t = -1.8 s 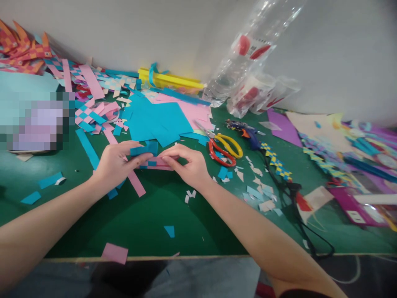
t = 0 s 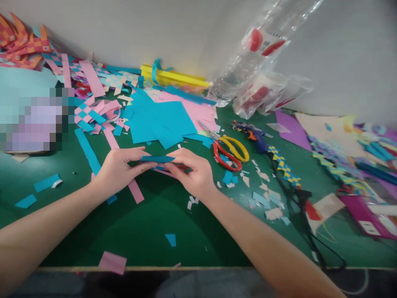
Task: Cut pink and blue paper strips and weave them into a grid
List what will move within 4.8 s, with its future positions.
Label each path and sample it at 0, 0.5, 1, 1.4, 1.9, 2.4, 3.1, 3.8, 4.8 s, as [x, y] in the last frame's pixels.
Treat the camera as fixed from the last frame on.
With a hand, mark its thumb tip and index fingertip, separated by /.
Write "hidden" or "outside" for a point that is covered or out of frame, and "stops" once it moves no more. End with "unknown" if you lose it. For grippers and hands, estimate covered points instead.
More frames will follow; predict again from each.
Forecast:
pink and blue paper weave with long loose ends: [159, 162] [160, 163] [153, 150] [162, 148] [158, 154] [159, 151] [158, 152] [157, 152] [161, 145]
left hand: [155, 163]/[157, 164] [157, 166]/[159, 164] [151, 156]/[149, 153] [147, 150]/[144, 130] [150, 158]/[155, 158] [149, 156]/[150, 159] [151, 159]/[151, 158] [153, 161]/[151, 161] [146, 149]/[141, 126]
right hand: [166, 165]/[162, 167] [163, 169]/[161, 164] [167, 162]/[169, 154] [179, 153]/[186, 140] [172, 157]/[173, 156] [171, 159]/[170, 155] [169, 161]/[170, 155] [169, 160]/[172, 159] [168, 155]/[169, 159]

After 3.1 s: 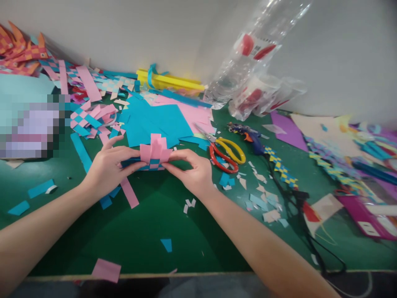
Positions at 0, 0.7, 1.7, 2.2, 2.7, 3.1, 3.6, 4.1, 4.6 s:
pink and blue paper weave with long loose ends: [153, 156] [152, 156] [156, 149] [157, 147] [154, 149] [153, 157] [153, 160] [152, 160] [154, 156]
left hand: [146, 163]/[146, 162] [147, 165]/[146, 165] [140, 153]/[136, 130] [151, 164]/[137, 174] [141, 152]/[137, 163] [149, 165]/[149, 161] [146, 164]/[148, 164] [146, 164]/[147, 166] [144, 157]/[145, 157]
right hand: [164, 165]/[164, 159] [164, 164]/[167, 163] [163, 159]/[164, 162] [161, 164]/[163, 163] [170, 156]/[171, 142] [161, 161]/[164, 157] [163, 163]/[163, 162] [161, 164]/[159, 163] [166, 160]/[163, 160]

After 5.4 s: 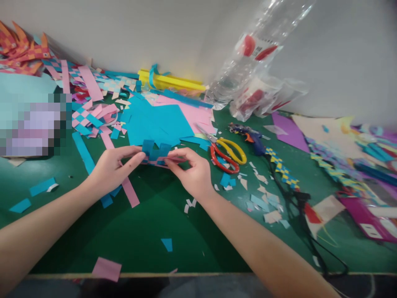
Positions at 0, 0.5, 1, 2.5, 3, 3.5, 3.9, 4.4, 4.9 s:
pink and blue paper weave with long loose ends: [157, 155] [156, 159] [156, 169] [159, 167] [150, 181] [155, 174] stops
left hand: [145, 155]/[147, 155] [150, 161]/[148, 160] [150, 162]/[150, 156] [147, 163]/[144, 164] [146, 160]/[150, 144] [144, 151]/[144, 144] [154, 172]/[155, 157] [152, 175]/[157, 159] [154, 185]/[157, 160]
right hand: [166, 160]/[165, 158] [165, 164]/[172, 159] [172, 153]/[172, 146] [162, 163]/[158, 165] [159, 167]/[158, 157] [165, 160]/[168, 161] [168, 159]/[169, 163] [166, 180]/[162, 162] [167, 177]/[163, 165]

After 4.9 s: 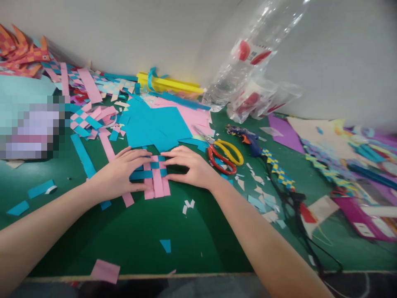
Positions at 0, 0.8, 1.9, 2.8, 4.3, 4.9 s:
left hand: [152, 187]/[156, 161] [150, 180]/[152, 159] [148, 174]/[152, 166] [144, 176]/[148, 169] [143, 175]/[149, 167] [143, 175]/[146, 166]

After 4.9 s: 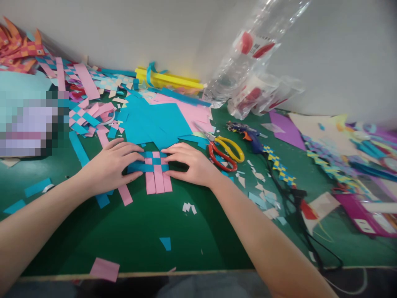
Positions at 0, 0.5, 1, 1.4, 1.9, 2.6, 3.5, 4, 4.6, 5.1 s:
left hand: [142, 173]/[144, 163] [143, 174]/[145, 163] [149, 177]/[148, 159] [144, 176]/[137, 182] [146, 185]/[140, 191] [147, 175]/[153, 169] [146, 176]/[154, 172] [146, 176]/[153, 176] [113, 137]/[108, 130] [117, 139]/[115, 135]
right hand: [166, 174]/[162, 164] [166, 174]/[162, 164] [165, 175]/[161, 164] [161, 176]/[154, 161] [151, 194]/[142, 162] [160, 167]/[154, 146] [159, 169]/[154, 160] [155, 181]/[154, 161] [157, 177]/[152, 165] [159, 173]/[152, 165]

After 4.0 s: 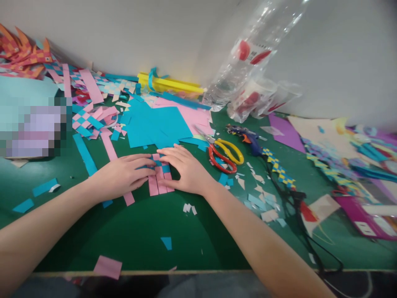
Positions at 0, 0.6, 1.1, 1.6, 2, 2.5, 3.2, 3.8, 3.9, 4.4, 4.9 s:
thin white tape roll: hidden [109, 120] [112, 119] [129, 128] [112, 117] [154, 149] [151, 155] [157, 158] [157, 158] [165, 167] [155, 169]
pink and blue checkered woven scrap: [90, 120] [90, 120] [89, 119] [93, 118] [91, 115] [101, 124] stops
left hand: [148, 177]/[155, 177] [117, 139]/[112, 132] [120, 141]/[119, 137] [128, 143]/[126, 145] [121, 134]/[117, 127] [146, 170]/[147, 171] [136, 163]/[159, 153] [143, 174]/[157, 179] [145, 174]/[156, 181] [138, 177]/[163, 164] [133, 172]/[160, 149]
right hand: [157, 182]/[156, 162] [159, 178]/[154, 166] [160, 174]/[154, 166] [162, 172]/[154, 165] [163, 171]/[154, 164] [162, 175]/[144, 166] [154, 189]/[142, 181] [163, 168]/[161, 168] [164, 167]/[162, 169] [162, 182]/[153, 181] [159, 189]/[154, 191]

